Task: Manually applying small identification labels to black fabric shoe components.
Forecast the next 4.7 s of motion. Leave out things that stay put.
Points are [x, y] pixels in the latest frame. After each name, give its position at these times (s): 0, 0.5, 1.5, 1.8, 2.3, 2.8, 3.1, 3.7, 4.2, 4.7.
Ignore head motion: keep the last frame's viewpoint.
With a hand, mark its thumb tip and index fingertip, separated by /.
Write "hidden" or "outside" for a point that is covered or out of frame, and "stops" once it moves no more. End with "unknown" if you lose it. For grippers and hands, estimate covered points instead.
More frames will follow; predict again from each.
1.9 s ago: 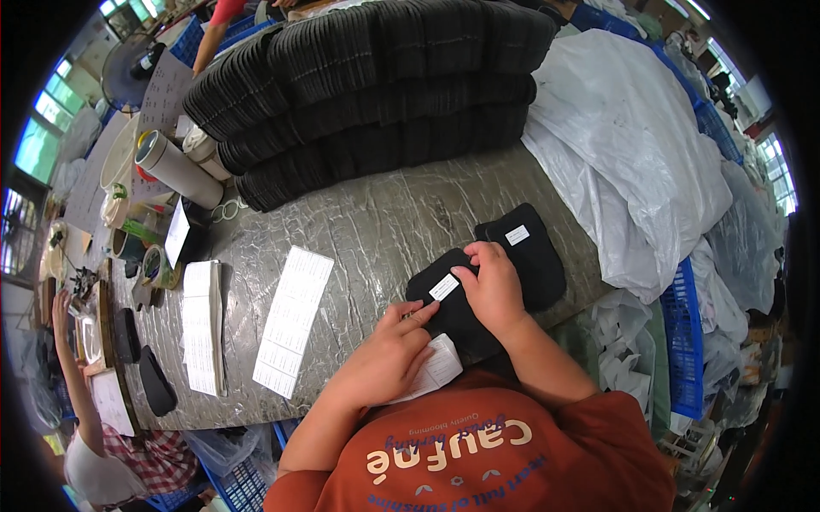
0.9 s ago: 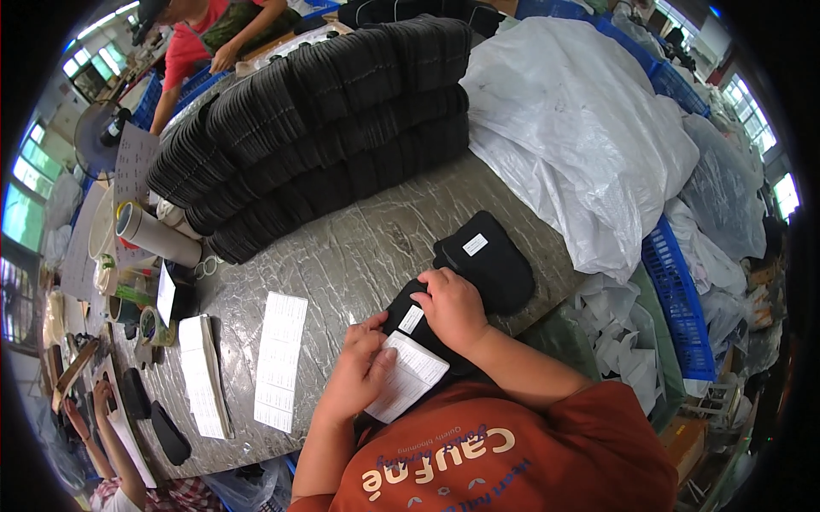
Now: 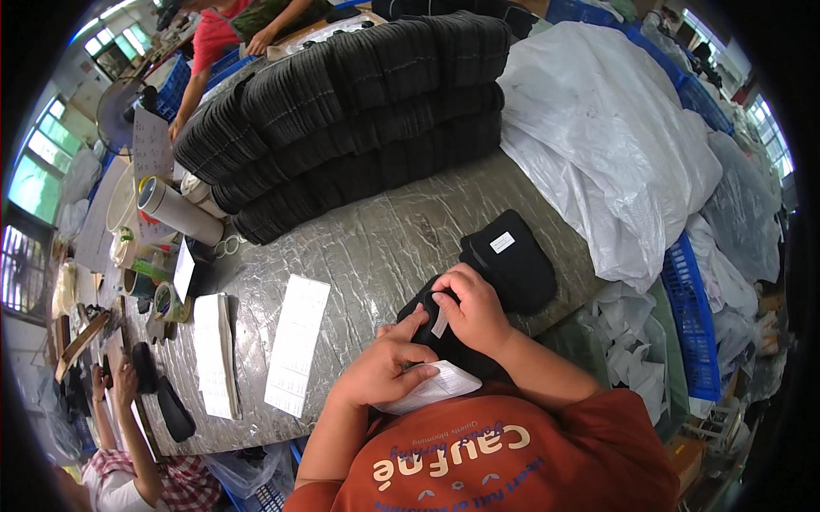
white label backing sheet: [438, 385] [433, 372] [392, 344] [430, 379] [433, 376] [437, 375] [437, 374] [430, 380] [426, 356] [426, 379]
black fabric piece: [445, 332] [511, 260] [518, 262] [518, 262] [518, 262] [518, 262] [518, 262] [518, 262] hidden hidden
black fabric piece: hidden [440, 328] [440, 328] [440, 328] [440, 328] [440, 328] [440, 328] [443, 322] [515, 261] [515, 261]
small white label: hidden hidden [429, 313] [441, 308] [438, 316] [437, 313] [438, 312] [444, 307] [505, 247] [505, 247]
left hand: [432, 376]/[435, 366] [432, 357]/[428, 356] [378, 331]/[373, 333] [429, 376]/[423, 369] [428, 372]/[421, 367] [429, 368]/[425, 363] [429, 368]/[423, 363] [422, 366]/[417, 362] [410, 339]/[409, 342] [419, 371]/[413, 365]
right hand: [441, 293]/[444, 288] [515, 228]/[523, 219] [436, 310]/[440, 307] [446, 301]/[450, 304] [443, 309]/[447, 309] [443, 308]/[449, 292] [447, 302]/[454, 284] [454, 288]/[465, 283] [452, 322]/[457, 314] [437, 301]/[439, 300]

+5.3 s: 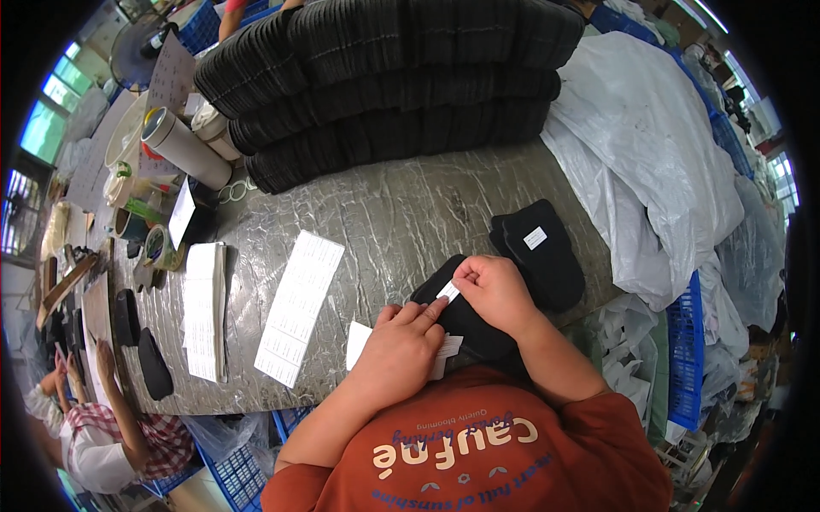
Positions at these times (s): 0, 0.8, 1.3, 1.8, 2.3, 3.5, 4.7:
white label backing sheet: [442, 355] [431, 368] [434, 357] [431, 340] [419, 347] [440, 356] [430, 350]
black fabric piece: [461, 315] [463, 307] [537, 248] [567, 213] stops
black fabric piece: hidden hidden [445, 282] [445, 282] [445, 282] [445, 282] [530, 239]
small white label: [448, 292] [463, 292] [529, 243] [553, 203] stops
small white label: hidden hidden hidden hidden [430, 318] [449, 288] [523, 222]
left hand: [434, 345]/[429, 339] [424, 356]/[418, 353] [425, 341]/[423, 336] [411, 317]/[407, 322] [399, 322]/[394, 327] [436, 343]/[431, 336] [420, 329]/[416, 331]
right hand: [455, 281]/[459, 275] [480, 262]/[490, 260] [526, 267]/[537, 240] [449, 314]/[455, 305] [439, 311]/[446, 308] [453, 283]/[458, 266] [538, 217]/[543, 211]

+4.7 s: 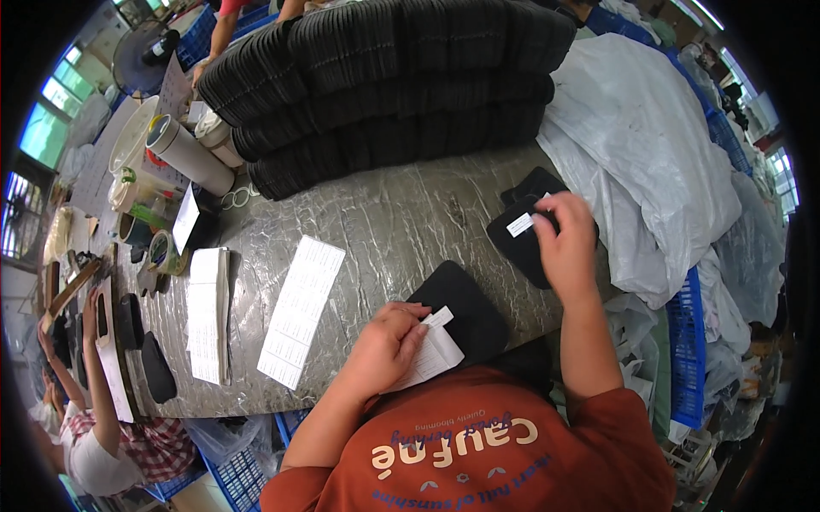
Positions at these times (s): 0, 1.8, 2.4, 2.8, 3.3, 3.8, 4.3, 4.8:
white label backing sheet: [430, 352] [465, 326] [432, 370] [432, 369] [433, 367] [440, 351] [485, 348] [484, 348]
black fabric piece: [527, 241] [522, 255] [522, 255] [522, 255] [522, 255] [511, 251] [499, 270] [500, 273]
small white label: [520, 224] [507, 242] [507, 242] [507, 242] [507, 242] [506, 241] [497, 266] [495, 267]
small white label: hidden [480, 287] [442, 299] [437, 298] stops
left hand: [420, 331]/[416, 333] [454, 292]/[448, 295] [427, 355]/[418, 347] [430, 354]/[419, 346] [431, 351]/[421, 344] [433, 340]/[424, 335] [496, 321]/[483, 306] [494, 320]/[483, 308]
right hand: [534, 219]/[540, 213] [479, 291]/[486, 283] [445, 289]/[447, 290] [442, 289]/[445, 289] [443, 289]/[454, 264] [511, 261]/[516, 246] [503, 277]/[506, 274] [510, 263]/[514, 261]

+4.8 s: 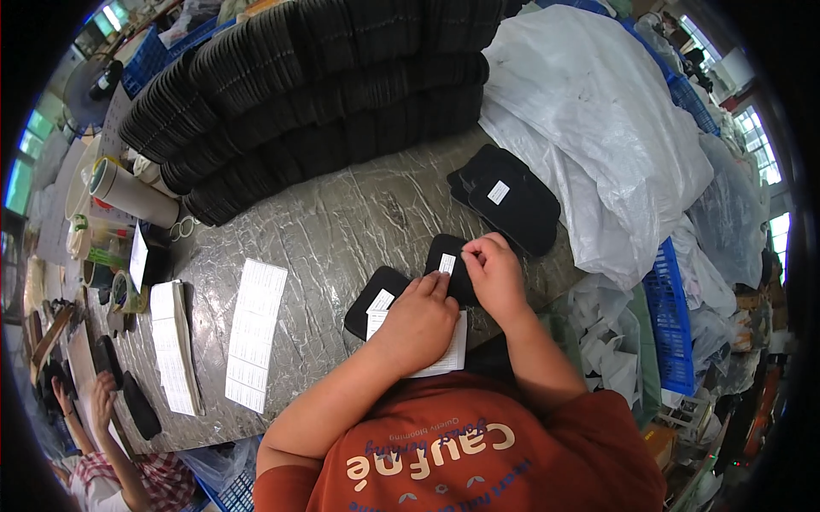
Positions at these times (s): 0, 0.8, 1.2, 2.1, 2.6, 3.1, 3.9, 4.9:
white label backing sheet: [446, 348] [446, 346] [453, 337] [379, 366] [381, 363] [373, 354] [365, 370] [389, 370]
black fabric piece: [454, 269] [453, 263] [499, 227] [512, 201] hidden hidden hidden hidden
black fabric piece: [375, 303] [375, 303] [375, 303] [397, 311] [496, 209] [496, 228] stops
small white label: [447, 264] [448, 262] [495, 220] [500, 192] hidden hidden hidden hidden
small white label: [381, 302] [381, 302] [381, 302] [391, 289] [485, 195] [473, 212] stops
left hand: [452, 319]/[440, 307] [452, 316]/[441, 305] [441, 324]/[433, 318] [364, 344]/[357, 343] [364, 343]/[358, 341] [355, 332]/[346, 337] [352, 353]/[340, 356] [383, 356]/[372, 349]
right hand: [464, 256]/[468, 254] [452, 242]/[464, 238] [510, 198]/[519, 195] [413, 286]/[424, 284] [507, 197]/[520, 180] [376, 344]/[372, 318] [397, 286]/[400, 280] [386, 285]/[394, 268]

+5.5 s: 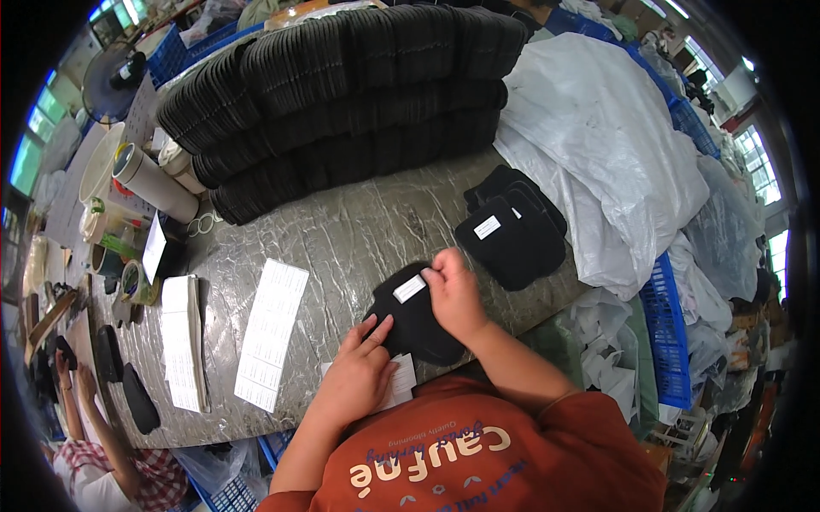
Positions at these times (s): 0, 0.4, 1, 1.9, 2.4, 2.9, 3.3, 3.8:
white label backing sheet: [398, 380] [396, 354] [397, 381] [399, 383] [390, 363] [368, 372] [363, 348] hidden
black fabric piece: [418, 311] [499, 253] stops
black fabric piece: hidden [407, 322] [407, 322] [407, 322] [402, 306] [490, 336] [710, 375] [708, 371]
small white label: [410, 288] [484, 237] stops
small white label: hidden hidden [400, 315] [414, 295] [411, 269] [452, 277] [717, 409] hidden
left hand: [393, 367]/[381, 364] [376, 333]/[371, 340] [393, 370]/[389, 359] [394, 371]/[386, 366] [366, 344]/[366, 348] [358, 345]/[355, 346] [346, 328]/[345, 333] [341, 319]/[340, 315]
right hand: [426, 270]/[437, 267] [434, 302]/[439, 292] [403, 301]/[407, 301] [416, 294]/[416, 275] [404, 311]/[402, 282] [444, 313]/[465, 289] [712, 390]/[715, 411] [701, 389]/[699, 403]

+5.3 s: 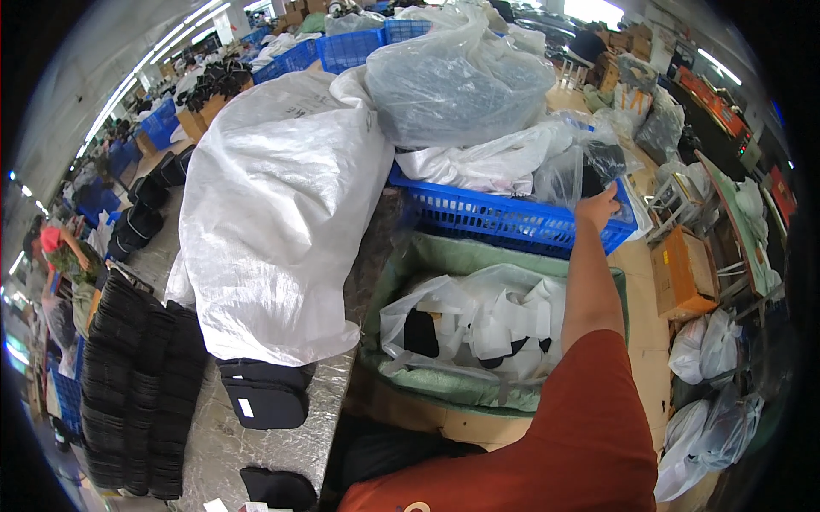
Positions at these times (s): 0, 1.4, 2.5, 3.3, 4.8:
white label backing sheet: [263, 507] outside outside outside outside
small white label: hidden hidden [277, 481] [268, 484] [236, 417]
right hand: [594, 202]/[620, 188] [603, 146]/[591, 144] [276, 471]/[280, 470] [277, 471]/[264, 454] [269, 492]/[267, 487]

